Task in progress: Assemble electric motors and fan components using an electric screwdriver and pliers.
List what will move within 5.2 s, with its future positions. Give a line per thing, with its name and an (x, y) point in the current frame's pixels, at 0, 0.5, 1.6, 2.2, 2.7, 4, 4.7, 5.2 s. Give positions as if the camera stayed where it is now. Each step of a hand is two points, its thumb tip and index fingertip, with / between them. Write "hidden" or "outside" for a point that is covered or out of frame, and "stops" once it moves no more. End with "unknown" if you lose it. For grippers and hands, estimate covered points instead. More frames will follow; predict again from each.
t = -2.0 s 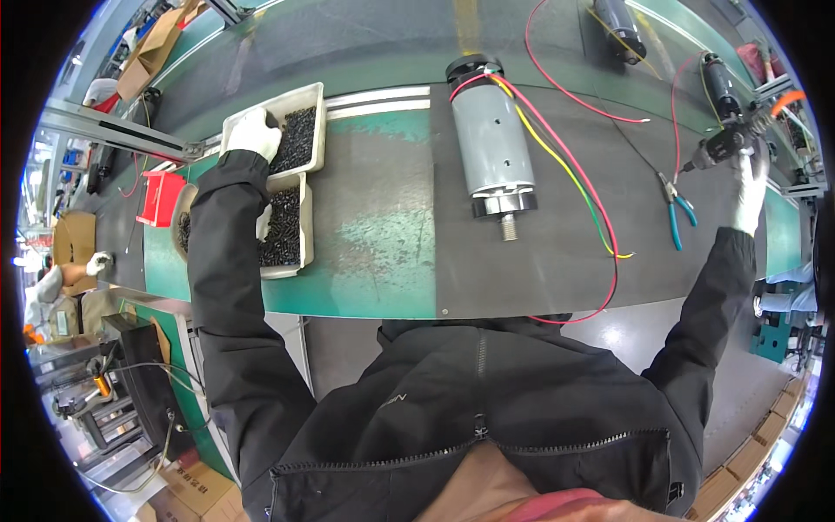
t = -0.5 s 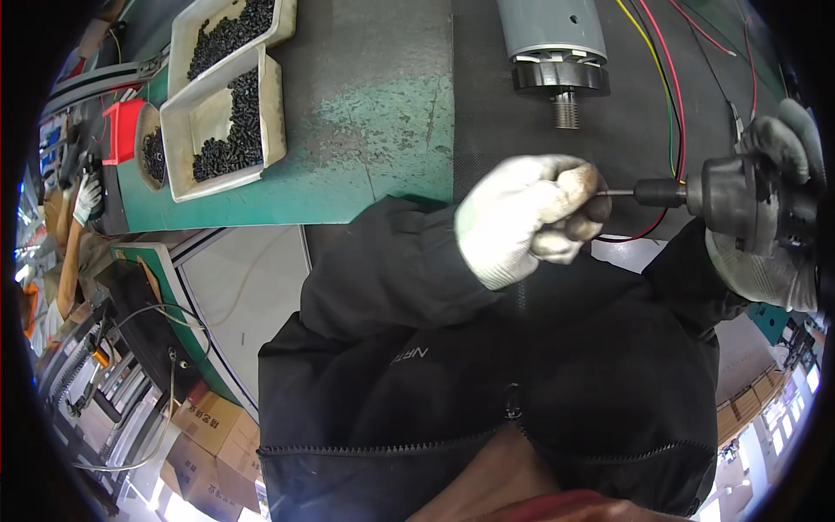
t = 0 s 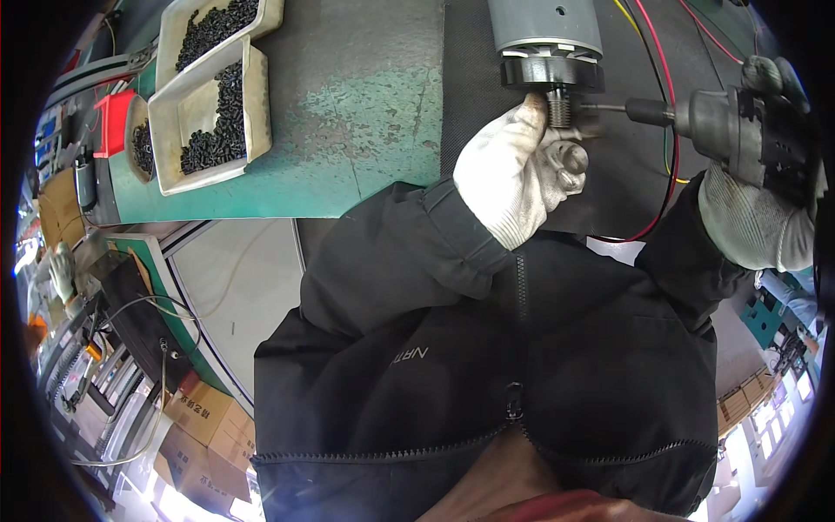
electric screwdriver: hidden (717, 119) hidden (751, 168) (756, 175) (717, 122) (687, 108) (800, 138)
grey electric motor with wires: (545, 31) (547, 33) outside outside outside (565, 21) (580, 32) (568, 11)
left hand: (525, 95)/(570, 101) (532, 100)/(572, 106) (204, 90)/(197, 96) (220, 75)/(208, 86) (215, 71)/(201, 81) (548, 94)/(578, 115) (582, 110)/(584, 132) (561, 97)/(577, 108)

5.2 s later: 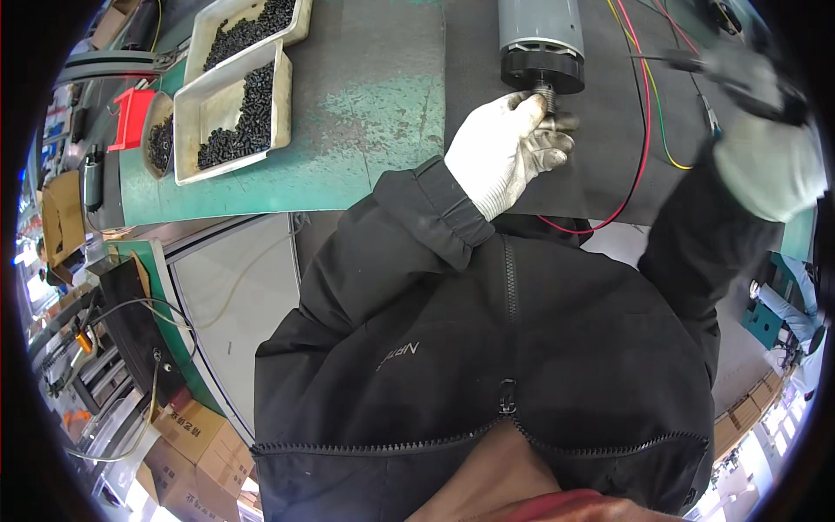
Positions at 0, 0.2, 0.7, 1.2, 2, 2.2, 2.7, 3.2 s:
electric screwdriver: (744, 78) hidden hidden hidden (760, 73) stops
blue-handled pliers: (711, 120) (711, 120) hidden hidden (738, 136) (676, 67) (631, 87) (630, 62)
left hand: (539, 94)/(553, 104) (511, 124)/(528, 125) (152, 142)/(146, 148) (145, 132)/(139, 137) (170, 97)/(173, 70) (490, 54)/(526, 24) (526, 38)/(520, 10) (545, 8)/outside

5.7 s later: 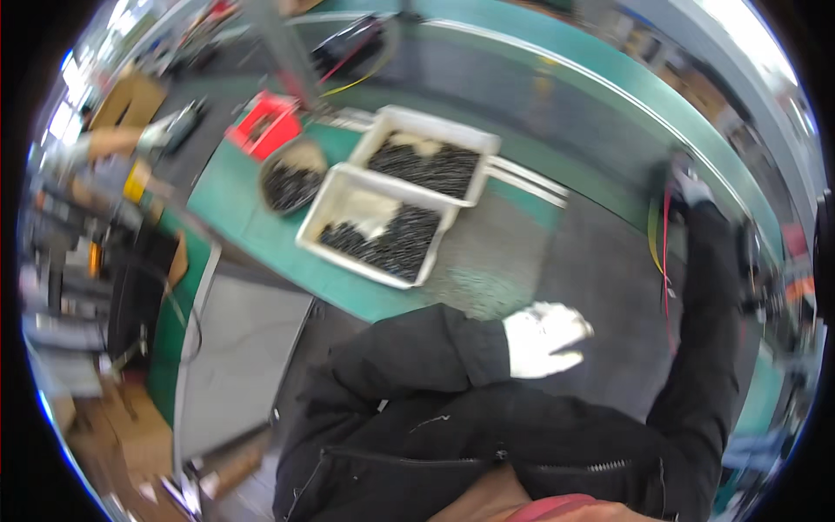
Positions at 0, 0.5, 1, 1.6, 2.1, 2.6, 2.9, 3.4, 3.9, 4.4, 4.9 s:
electric screwdriver: (762, 303) (762, 303) (762, 303) (762, 303) (762, 303) (762, 303) (762, 303) (762, 303) (706, 295) (656, 332) (655, 309)
grey electric motor with wires: (678, 177) (644, 170) (644, 170) (644, 170) (644, 170) (644, 170) (644, 170) (644, 170) hidden hidden hidden
grey electric motor with wires: (348, 46) (348, 46) (294, 67) (393, 75) (587, 180) (595, 215) (582, 240) (575, 253) (575, 253) (575, 253) (572, 265)
left hand: (560, 349)/(567, 324) (552, 354)/(547, 344) (564, 360)/(560, 355) (546, 353)/(538, 347) (557, 283)/(560, 239) (586, 424)/(580, 422) (435, 214)/(420, 204) (364, 153)/(356, 147) (570, 313)/(579, 301) (576, 332)/(574, 343) (554, 304)/(571, 312)
right hand: (640, 166)/(649, 170) (327, 84)/(321, 93) (263, 104)/(262, 110) (431, 78)/(449, 82) (624, 210)/(640, 224) (607, 267)/(618, 281) (563, 314)/(558, 318) (720, 286)/(733, 282) (735, 298)/(720, 297) (714, 311)/(692, 280) (699, 290)/(685, 268)

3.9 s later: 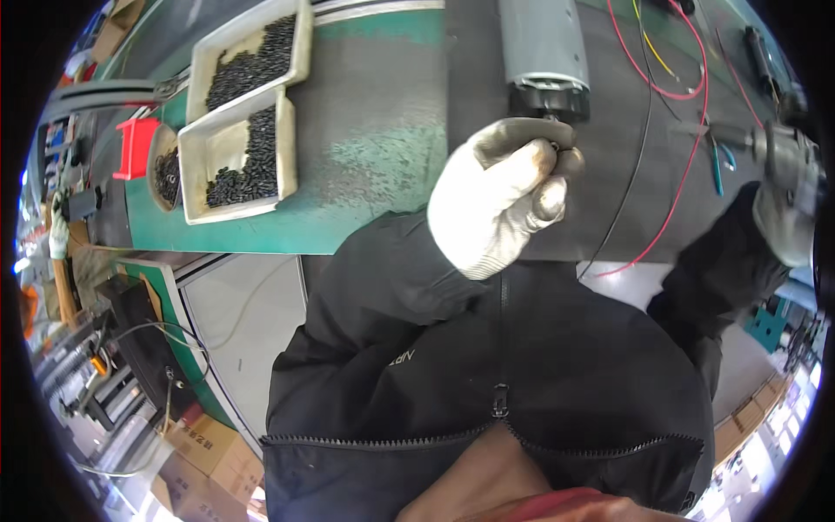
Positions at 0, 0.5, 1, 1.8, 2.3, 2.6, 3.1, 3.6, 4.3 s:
electric screwdriver: (783, 159) (690, 202) (696, 152) (646, 115) (690, 148) (705, 160) (721, 175) (720, 175) (737, 187)
grey electric motor with wires: (544, 47) (544, 47) (552, 71) (557, 74) (528, 38) (548, 39) stops
left hand: (536, 149)/(558, 127) (562, 180)/(567, 196) (536, 131)/(565, 141) (548, 128)/(561, 146) (567, 150)/(555, 152) (305, 129)/(298, 121) (257, 108)/(249, 111) (254, 121)/(243, 124) (502, 149)/(544, 127)

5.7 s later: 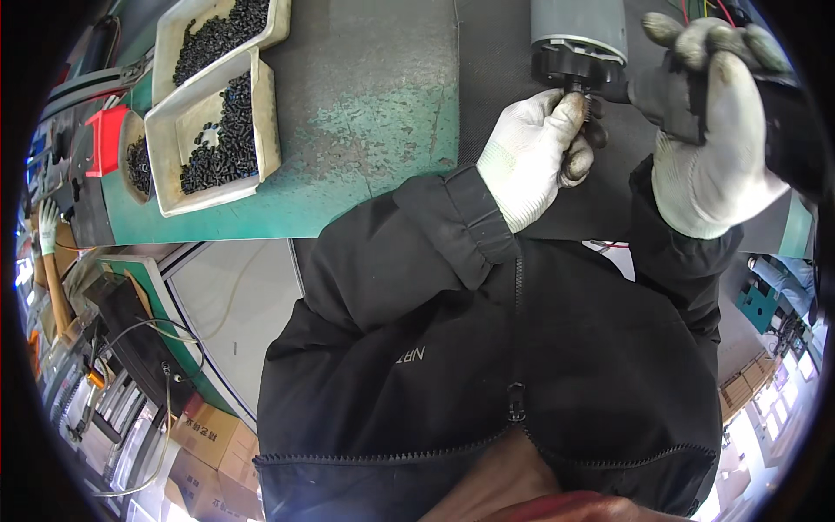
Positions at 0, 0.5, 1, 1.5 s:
grey electric motor with wires: (578, 31) (569, 0) (586, 1) (586, 1)
left hand: (579, 92)/(599, 118) (585, 117)/(558, 105) (386, 173)/(369, 143) (152, 132)/(142, 136)

